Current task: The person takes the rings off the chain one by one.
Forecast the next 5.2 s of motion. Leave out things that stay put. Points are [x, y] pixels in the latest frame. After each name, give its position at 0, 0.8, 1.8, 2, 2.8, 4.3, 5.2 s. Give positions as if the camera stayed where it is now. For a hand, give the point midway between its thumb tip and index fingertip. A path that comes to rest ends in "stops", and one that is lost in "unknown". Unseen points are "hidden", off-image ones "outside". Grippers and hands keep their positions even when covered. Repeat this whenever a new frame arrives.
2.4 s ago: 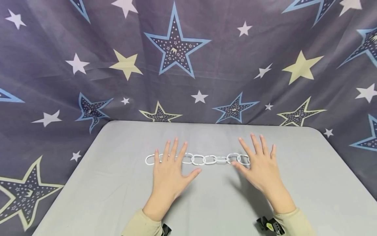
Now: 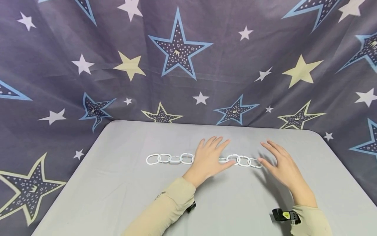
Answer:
white plastic ring: [255, 163] [255, 163] [255, 163] [255, 163] [255, 163] [255, 159] [252, 153]
left hand: [228, 150] [233, 149] [236, 152] [237, 153] [237, 156] stops
right hand: [255, 151] [257, 154] [257, 158] [257, 159] [252, 160] [252, 155] [251, 150]

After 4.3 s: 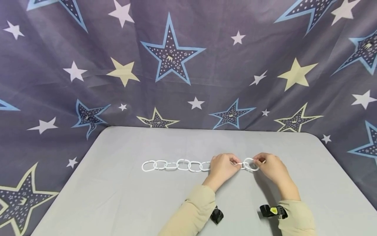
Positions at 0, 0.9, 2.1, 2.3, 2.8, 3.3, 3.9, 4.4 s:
white plastic ring: [251, 165] [248, 158] [240, 155] [239, 156] [239, 155] [244, 153] [251, 152] [251, 148]
left hand: [237, 163] [235, 162] [234, 160] stops
right hand: [249, 160] [248, 154] [239, 152] [238, 152] [238, 151] [244, 149] [251, 148] [250, 144]

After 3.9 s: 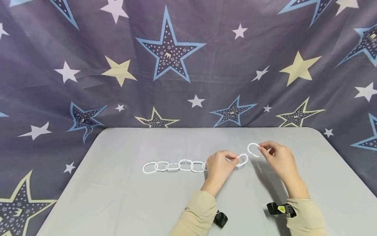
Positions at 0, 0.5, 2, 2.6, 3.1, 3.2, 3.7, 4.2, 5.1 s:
white plastic ring: [254, 150] [254, 146] [248, 146] stops
left hand: [235, 157] [234, 157] [235, 159] [234, 158] [231, 156] [231, 156] [231, 155] [230, 153] [229, 151]
right hand: [254, 145] [253, 142] [243, 142] [245, 142] [247, 146] [247, 147] [241, 158] [234, 160] [227, 160]

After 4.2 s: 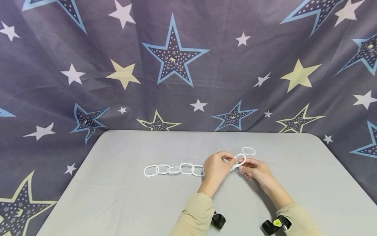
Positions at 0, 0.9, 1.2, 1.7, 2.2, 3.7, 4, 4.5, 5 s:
white plastic ring: [240, 160] [239, 158] [237, 157] [237, 157] [235, 159] [228, 165] stops
left hand: [231, 157] [231, 155] [229, 154] [228, 154] [227, 154] [222, 160] stops

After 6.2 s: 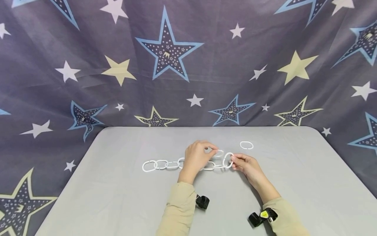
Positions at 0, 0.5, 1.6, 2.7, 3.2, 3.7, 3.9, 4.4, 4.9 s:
white plastic ring: [217, 153] [217, 146] [223, 145] [228, 145] stops
left hand: [214, 149] [211, 141] [216, 141] [221, 141] [221, 141] [217, 145] [216, 149] [215, 160] [217, 166]

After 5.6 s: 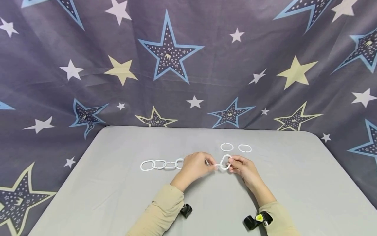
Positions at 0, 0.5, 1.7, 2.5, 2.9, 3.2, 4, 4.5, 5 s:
white plastic ring: [226, 162] [224, 163] [221, 168] [223, 169] [230, 164] [239, 160] [249, 160] stops
left hand: [212, 166] [211, 162] [210, 161] stops
right hand: [224, 160] [223, 160] [219, 163] [221, 163] [229, 159] [238, 155] [249, 157] stops

